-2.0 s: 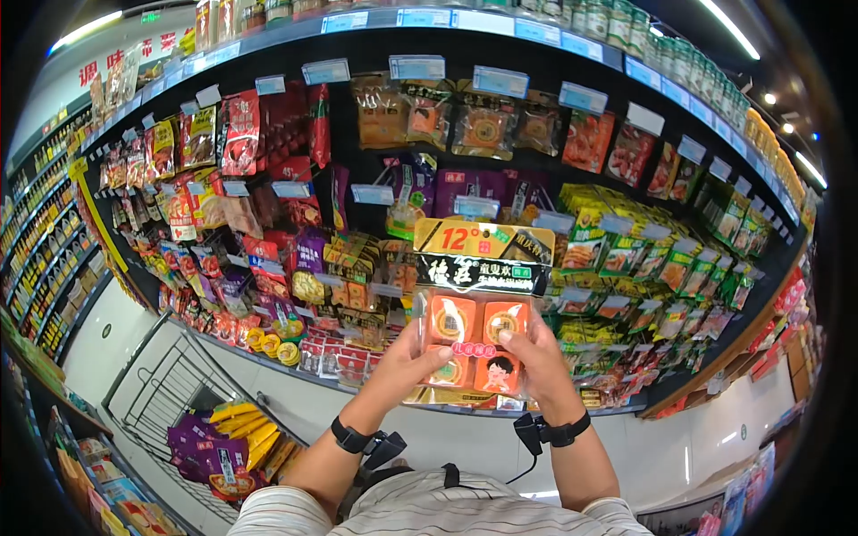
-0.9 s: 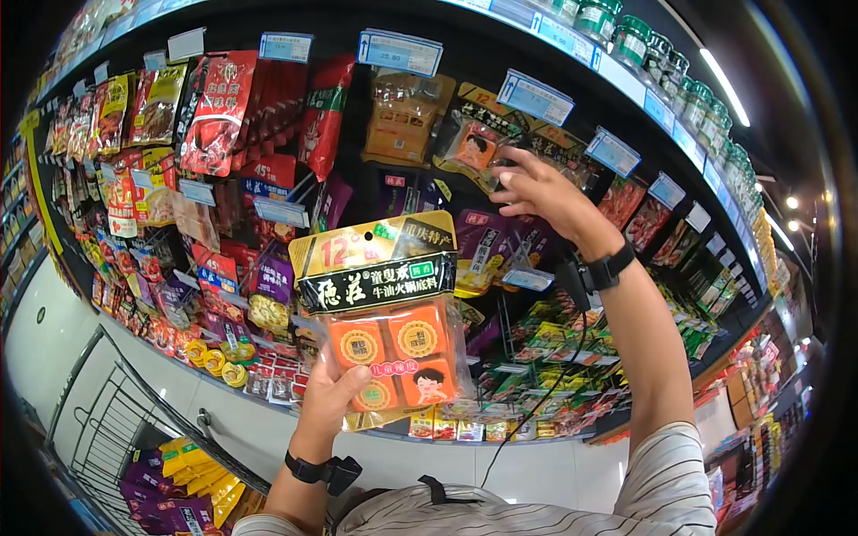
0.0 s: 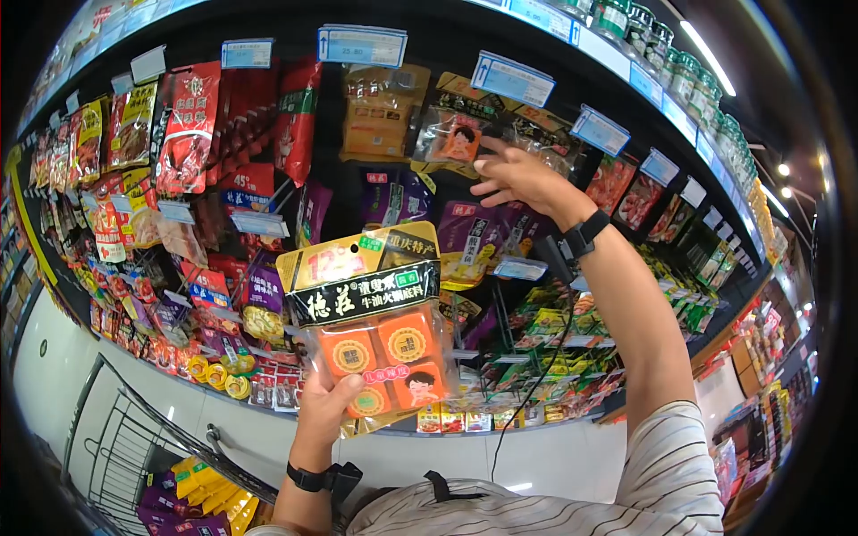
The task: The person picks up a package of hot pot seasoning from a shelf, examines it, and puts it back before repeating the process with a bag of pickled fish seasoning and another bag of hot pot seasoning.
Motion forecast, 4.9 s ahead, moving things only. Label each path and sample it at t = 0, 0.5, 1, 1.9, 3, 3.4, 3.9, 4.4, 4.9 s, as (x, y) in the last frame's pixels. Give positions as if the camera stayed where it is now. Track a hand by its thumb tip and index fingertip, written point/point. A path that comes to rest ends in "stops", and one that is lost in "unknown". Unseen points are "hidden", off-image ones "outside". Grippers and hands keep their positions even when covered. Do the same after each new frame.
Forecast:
gold hot pot seasoning pack with orange cubes: (370, 327) (367, 328) (401, 328) (435, 313) (444, 320) (439, 319) (437, 327) (433, 339) (437, 350)
gold hot pot seasoning pack with orange cubes: (381, 115) (381, 115) (381, 115) (381, 115) (384, 110) (379, 114) (379, 116) (376, 122) (370, 129)
left hand: (360, 376)/(346, 335) (354, 380)/(339, 336) (391, 385)/(363, 338) (387, 120)/(378, 123) (377, 107)/(376, 104) (368, 109)/(368, 105) (370, 102)/(369, 102) (365, 103)/(362, 101) (357, 99)/(355, 100)
right hand: (476, 164)/(483, 144) (469, 236)/(454, 215) (447, 354)/(422, 318) (468, 337)/(453, 308) (469, 348)/(466, 324) (465, 347)/(461, 321) (463, 354)/(458, 325) (465, 364)/(455, 336) (470, 373)/(456, 343)

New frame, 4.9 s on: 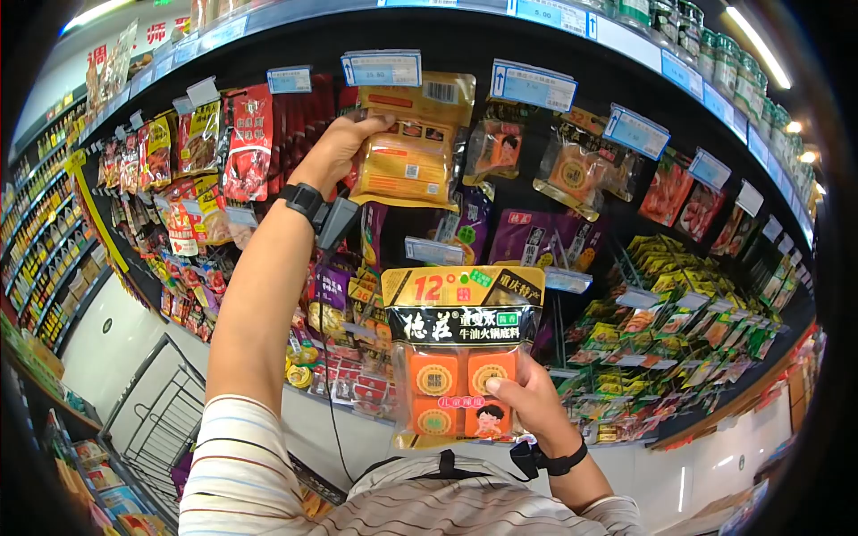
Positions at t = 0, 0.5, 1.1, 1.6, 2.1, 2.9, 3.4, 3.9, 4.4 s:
gold hot pot seasoning pack with orange cubes: (463, 356) (463, 356) (470, 353) (498, 355) (446, 386) (454, 359) (473, 343) (430, 345) (384, 325)
gold hot pot seasoning pack with orange cubes: (412, 142) (399, 151) (385, 160) (384, 210) (380, 253) (531, 437) (507, 426) (490, 420) (478, 400)
left hand: (392, 116)/(395, 115) (368, 122)/(374, 118) (343, 137)/(358, 127) (344, 199)/(349, 178) (342, 347)/(296, 296) (497, 489)/(515, 430) (496, 424)/(461, 362) (467, 412)/(444, 401) (438, 398)/(423, 365)
right hand: (490, 383)/(485, 351) (494, 382)/(487, 350) (501, 379)/(492, 350) (528, 381)/(519, 346) (480, 403)/(464, 370) (514, 408)/(487, 415) (527, 394)/(496, 385) (526, 375)/(489, 368) (507, 376)/(485, 362)

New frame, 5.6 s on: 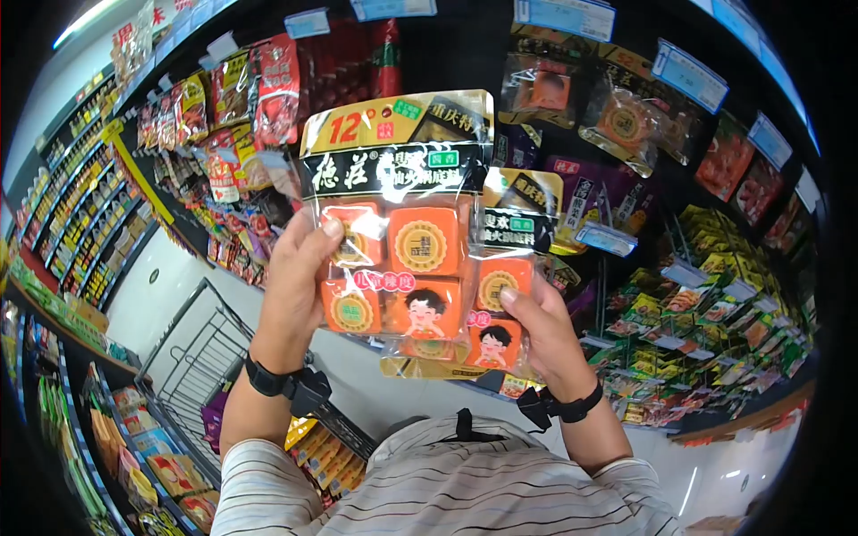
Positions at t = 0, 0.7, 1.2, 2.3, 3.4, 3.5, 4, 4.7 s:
gold hot pot seasoning pack with orange cubes: (507, 275) (449, 319) (448, 299) (460, 285) (412, 219) (410, 217) (418, 205) (413, 189)
gold hot pot seasoning pack with orange cubes: (397, 218) (456, 207) (484, 188) (472, 163) (410, 109) (411, 106) (420, 97) (427, 91)
blue hinged price tag: (394, 7) (394, 7) (394, 7) outside outside outside outside outside
left hand: (335, 220)/(349, 198) (411, 181)/(414, 174) (421, 156)/(419, 142) (394, 19)/(402, 18) (389, 22)/(393, 17) (388, 17)/(394, 10) (387, 14)/(394, 7) (402, 8)/(408, 6)
right hand: (506, 292)/(493, 263) (525, 244)/(491, 214) (530, 237)/(501, 204) (524, 206)/(493, 173) (460, 123)/(438, 107) (461, 120)/(441, 104) (466, 107)/(448, 96) (476, 91)/(442, 92)

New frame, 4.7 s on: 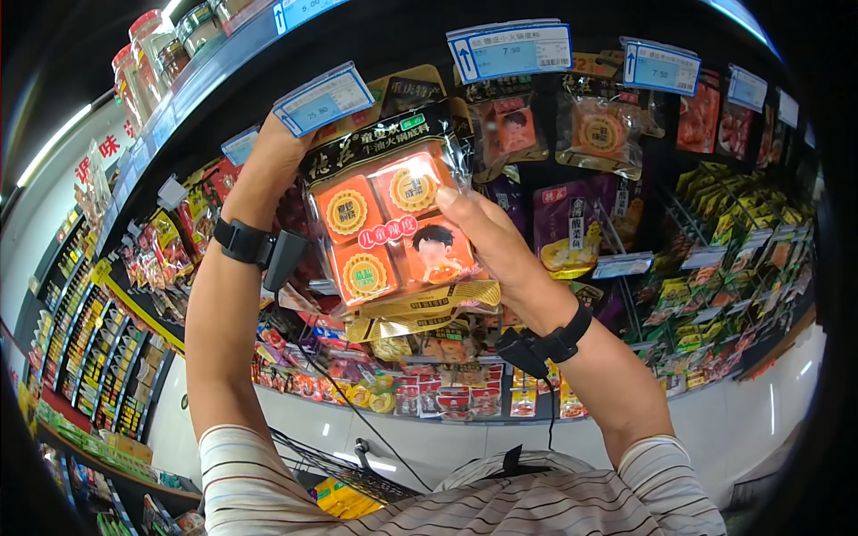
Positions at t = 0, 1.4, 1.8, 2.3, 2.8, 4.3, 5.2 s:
gold hot pot seasoning pack with orange cubes: (418, 319) (515, 319) (530, 325) (553, 333) (556, 339) (531, 344) (574, 377)
gold hot pot seasoning pack with orange cubes: (393, 194) (388, 173) (396, 166) (402, 159) (394, 148) (417, 130) (415, 153)
left hand: (332, 103)/(338, 96) (328, 101)/(332, 92) (337, 97)/(339, 88) (352, 89)/(350, 74) (362, 97)/(362, 80) (371, 94)/(363, 73) (494, 429)/(475, 382)
right hand: (448, 189)/(410, 193) (550, 304)/(530, 289) (575, 314)/(554, 298) (603, 325)/(582, 311) (611, 330)/(589, 311) (580, 336)/(560, 320) (626, 353)/(590, 337)

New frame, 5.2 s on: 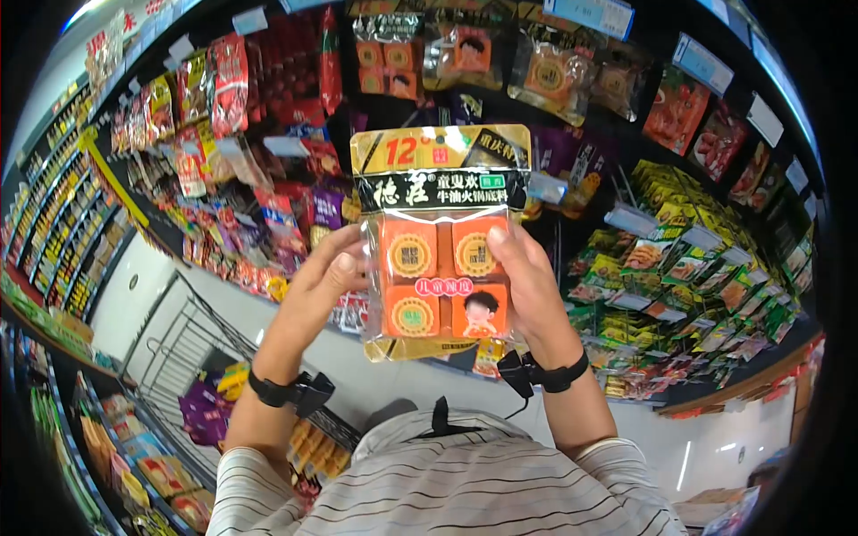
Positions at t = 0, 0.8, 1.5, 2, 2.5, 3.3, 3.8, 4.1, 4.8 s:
gold hot pot seasoning pack with orange cubes: (441, 241) (452, 312) (449, 320) (356, 350) (357, 351) (357, 292) (303, 198) (325, 147) (350, 112)
left hand: (350, 254)/(357, 229) (435, 346)/(411, 307) (422, 347)/(409, 314) (366, 347)/(418, 325) (363, 348)/(432, 330) (343, 302)/(424, 293) (277, 206)/(353, 197) (299, 138)/(326, 141) (267, 34)/(282, 29)
right hand: (495, 230)/(470, 215) (513, 299)/(486, 281) (498, 337)/(487, 306) (405, 470)/(380, 441) (412, 467)/(395, 456) (436, 348)/(421, 339) (366, 178)/(358, 153) (318, 113)/(339, 102) (392, 75)/(379, 73)

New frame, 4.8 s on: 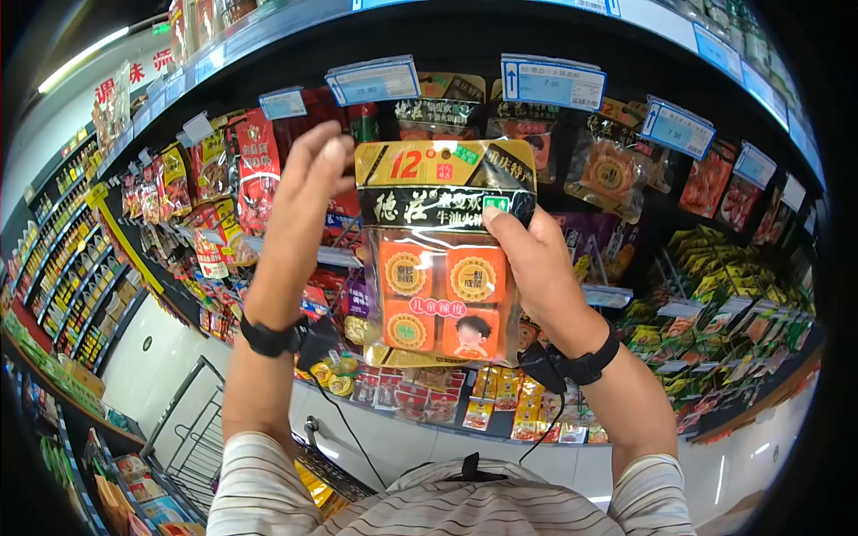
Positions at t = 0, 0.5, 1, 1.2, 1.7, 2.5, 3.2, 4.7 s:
gold hot pot seasoning pack with orange cubes: (444, 253) (417, 236) (392, 194) (393, 184) (403, 178) (432, 153) (431, 154) hidden
blue hinged price tag: (373, 82) (363, 74) (359, 49) (360, 49) (374, 81) (374, 81) (374, 81) hidden
left hand: (331, 143)/(339, 128) (303, 84)/(340, 91) (296, 67)/(336, 71) (300, 69)/(338, 74) (356, 118)/(359, 105) (427, 182)/(423, 125) (437, 197)/(420, 151) (428, 533)/(419, 528)
right hand: (493, 212)/(471, 202) (471, 181)/(449, 182) (442, 132)/(422, 139) (439, 123)/(422, 128) (447, 121)/(436, 130) (454, 106)/(455, 108) (459, 213)/(467, 175) (473, 489)/(468, 490)

